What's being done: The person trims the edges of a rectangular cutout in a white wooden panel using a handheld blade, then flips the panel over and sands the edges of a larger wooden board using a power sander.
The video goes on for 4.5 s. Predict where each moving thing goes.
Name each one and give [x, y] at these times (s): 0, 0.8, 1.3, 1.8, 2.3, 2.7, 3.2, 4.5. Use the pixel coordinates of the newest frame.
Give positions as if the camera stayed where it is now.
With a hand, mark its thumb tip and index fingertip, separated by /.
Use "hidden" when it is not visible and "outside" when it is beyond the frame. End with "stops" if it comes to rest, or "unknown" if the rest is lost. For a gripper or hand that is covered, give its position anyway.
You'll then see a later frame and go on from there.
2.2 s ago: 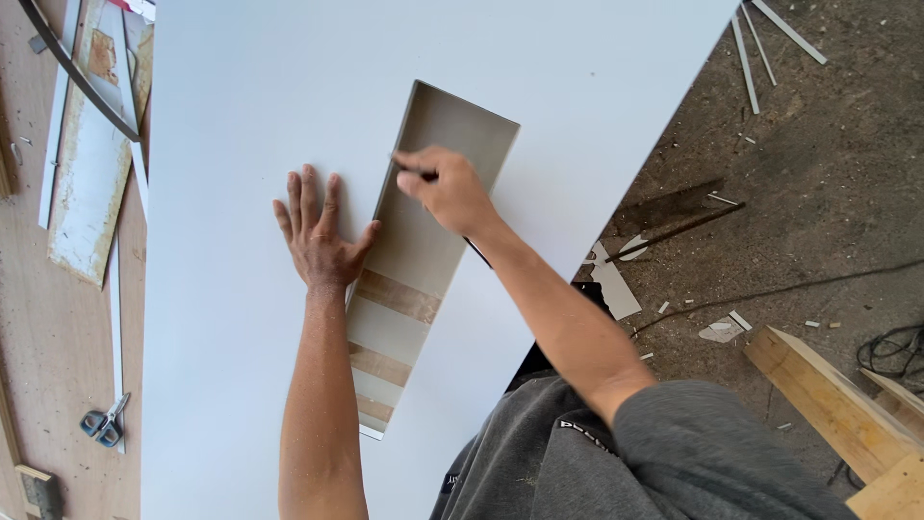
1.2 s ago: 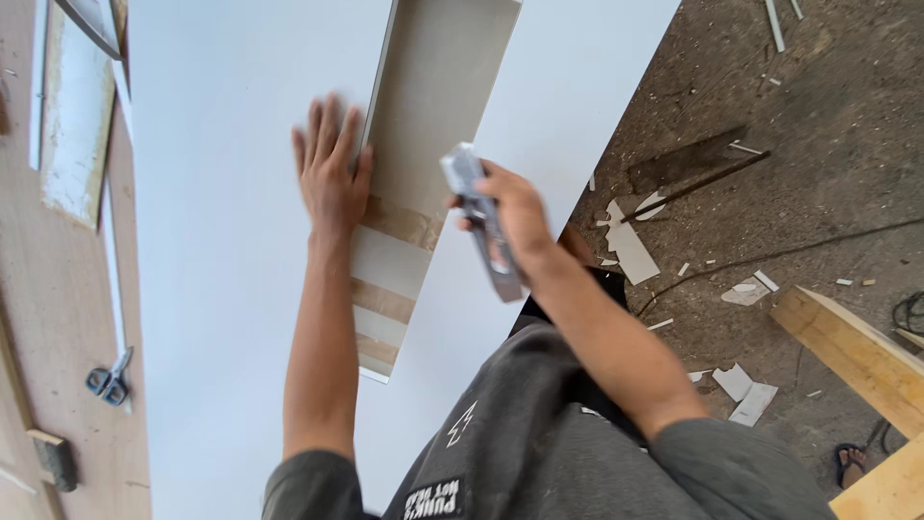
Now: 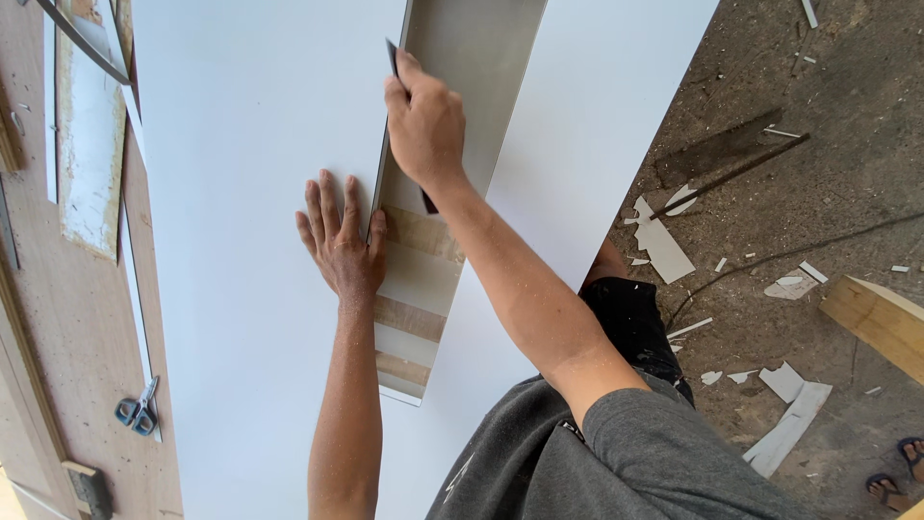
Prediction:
dark metal plane blade: [411, 126] [418, 112] [422, 137] [695, 209] outside outside outside outside
left hand: [375, 208]/[350, 177] [373, 205]/[349, 173] [375, 201]/[347, 165] [409, 31]/[394, 45] [382, 97]/[387, 85] [586, 6]/[578, 22] outside [552, 209]/[546, 245]
right hand: [397, 78]/[398, 47] [405, 55]/[403, 23] [398, 92]/[391, 56] [660, 169]/[647, 136] outside outside outside outside

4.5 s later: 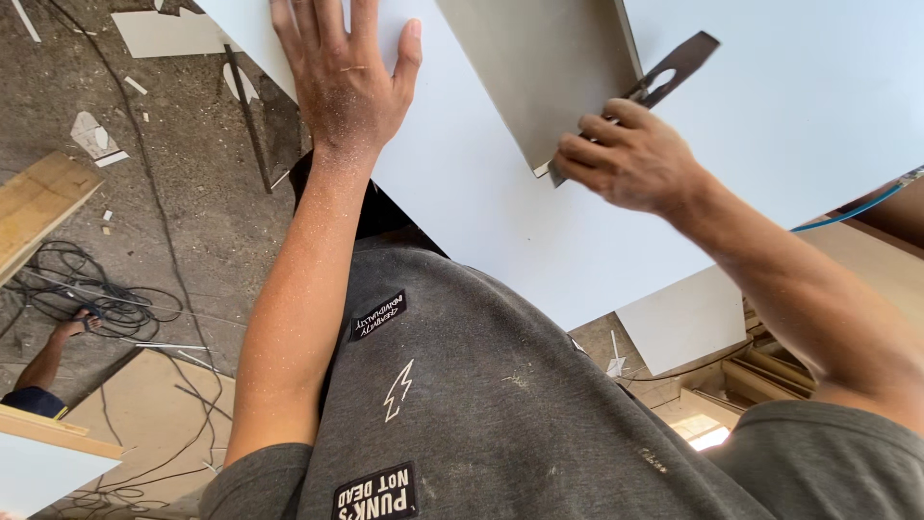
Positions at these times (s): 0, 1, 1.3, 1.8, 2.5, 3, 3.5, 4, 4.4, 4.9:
dark metal plane blade: [635, 105] [608, 107] [614, 112] [737, 201] [751, 195] [633, 215] [594, 248] [574, 228] [527, 128] outside
left hand: [411, 19]/outside [403, 16]/outside [411, 22]/outside [569, 175]/[557, 166] [630, 128]/[615, 139] [519, 179]/[510, 177] outside outside outside unknown
right hand: [572, 141]/[569, 151] [549, 149]/[548, 160] [557, 153]/[553, 162] [679, 184]/[661, 178] [706, 175]/[691, 166] [599, 187]/[585, 170] [572, 237]/[550, 200] [553, 201]/[535, 171] [485, 89]/[470, 65] outside

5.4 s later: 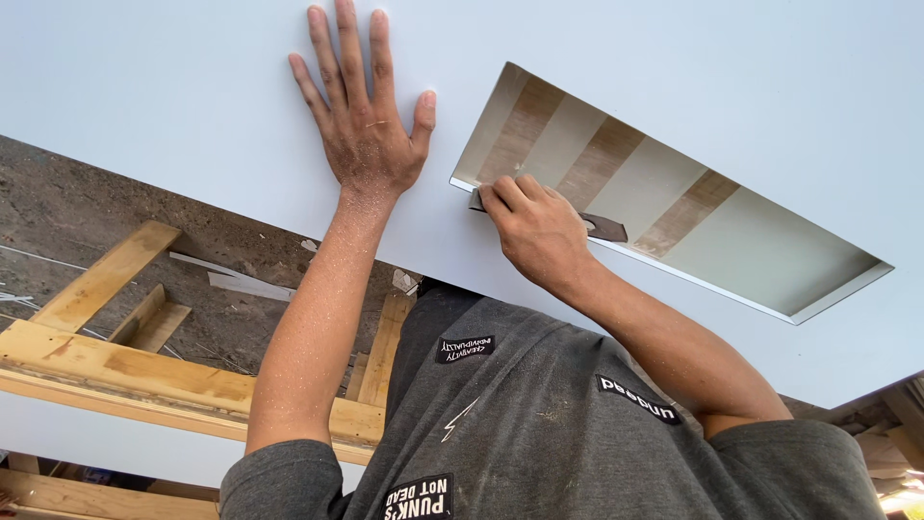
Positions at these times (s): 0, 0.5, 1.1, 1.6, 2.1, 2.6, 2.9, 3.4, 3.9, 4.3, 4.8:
dark metal plane blade: [549, 215] [524, 195] [737, 280] [805, 400] [848, 339] [857, 319] [823, 303] [837, 301] outside outside outside
left hand: [431, 88]/[377, 14] [420, 69]/outside [470, 183]/[438, 128] [576, 228]/[563, 203] [849, 283]/[854, 260] [863, 271]/[883, 268] [847, 295]/[876, 274] [863, 320]/[878, 270] [870, 337]/[898, 291] [840, 285]/[860, 261] [847, 285]/[880, 253]
right hand: [513, 206]/[490, 189] [489, 186]/[465, 178] [724, 280]/[723, 263] [853, 394]/[856, 374] [876, 335]/[892, 291] [862, 297]/[917, 276] [862, 268]/[860, 276] [869, 258]/[862, 273] outside [910, 268]/outside outside

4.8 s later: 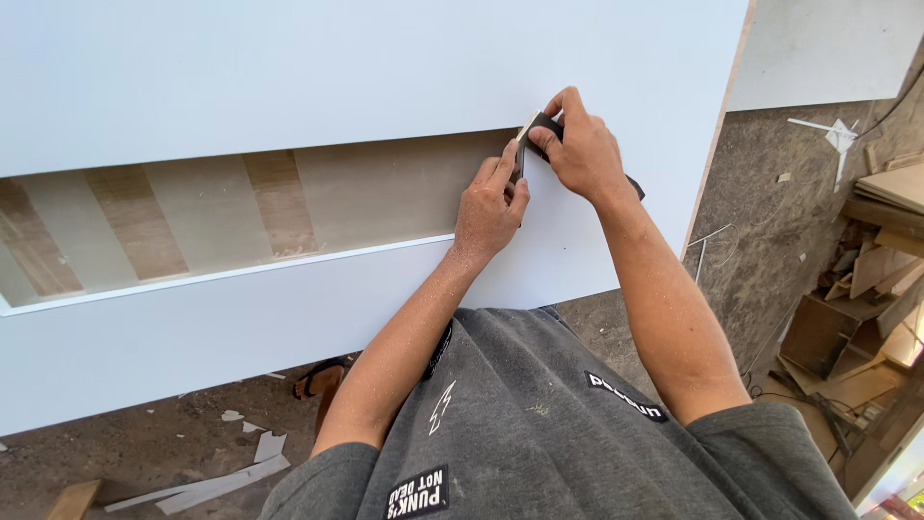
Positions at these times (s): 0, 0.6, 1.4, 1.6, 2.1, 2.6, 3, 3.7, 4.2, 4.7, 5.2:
dark metal plane blade: [580, 159] [582, 157] [633, 254] [646, 295] [574, 234] [595, 207] [585, 182] [554, 160] [567, 170] [616, 161] [585, 148]
left hand: [520, 183]/[513, 140] [519, 182]/[509, 137] [558, 217]/[559, 174] [575, 290]/[574, 278] [500, 278]/[494, 241] [512, 250]/[516, 241] [490, 281]/[482, 260] [488, 281]/[480, 262] [492, 274]/[482, 257] [519, 220]/[510, 226] [406, 246]/[407, 248]
right hand: [538, 128]/[553, 118] [537, 127]/[552, 122] [625, 213]/[622, 216] [656, 252]/[641, 252] [562, 235]/[567, 223] [554, 234]/[536, 199] [544, 228]/[528, 208] [539, 228]/[521, 212] [531, 213]/[530, 208] [558, 183]/[569, 183] [547, 202]/[517, 186]

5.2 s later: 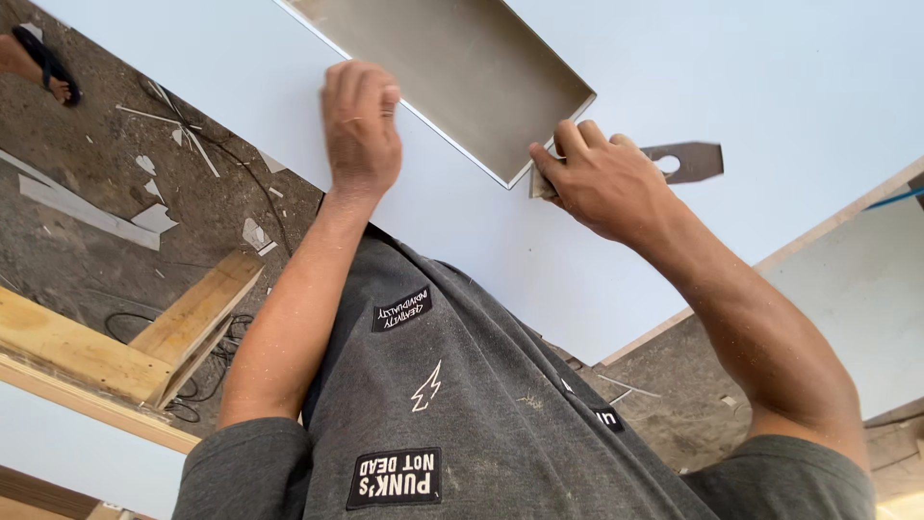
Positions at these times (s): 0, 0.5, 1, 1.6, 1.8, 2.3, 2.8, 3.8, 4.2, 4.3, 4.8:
dark metal plane blade: [627, 169] [588, 155] [584, 141] [582, 141] [573, 162] [590, 173] [600, 171] [584, 254] [599, 196] [597, 182] [562, 198]
left hand: [392, 89]/[394, 99] [362, 108]/[357, 117] [360, 105]/[354, 117] [360, 106]/[354, 117] [361, 107]/[356, 117] [365, 116]/[359, 123] [364, 128]/[358, 133] [504, 186]/[494, 192] [448, 225]/[438, 224] [444, 225]/[429, 217] [466, 204]/[476, 175]
right hand: [550, 187]/[539, 148] [522, 167]/[539, 180] [536, 164]/[532, 178] [529, 165]/[531, 178] [522, 177]/[515, 178] [538, 169]/[534, 183] [540, 174]/[533, 177] [548, 237]/[557, 223] [546, 195]/[536, 194] [545, 180]/[532, 190] [523, 208]/[549, 183]

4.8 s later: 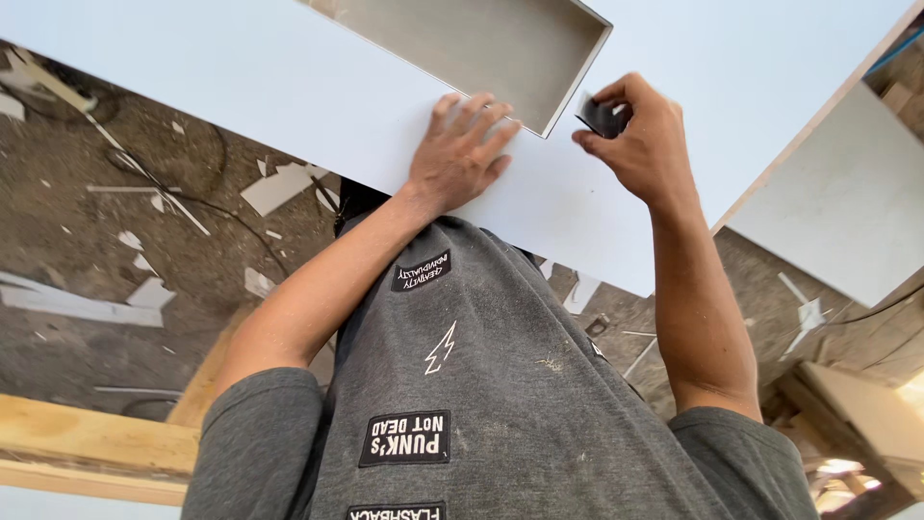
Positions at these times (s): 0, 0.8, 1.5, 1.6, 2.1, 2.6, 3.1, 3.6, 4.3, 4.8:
dark metal plane blade: [609, 121] [627, 150] [621, 137] [620, 140] [582, 142] [444, 62] outside outside outside [389, 80]
left hand: [511, 159]/[517, 127] [463, 148]/[469, 97] [463, 142]/[467, 95] [457, 142]/[462, 95] [185, 4]/outside outside outside outside outside [210, 81]/[253, 12]
right hand: [573, 143]/[594, 110] [562, 168]/[567, 136] [557, 158]/[558, 129] [556, 159]/[556, 129] [510, 146]/[520, 112] [373, 68]/[383, 42] outside outside outside [368, 61]/[407, 50]

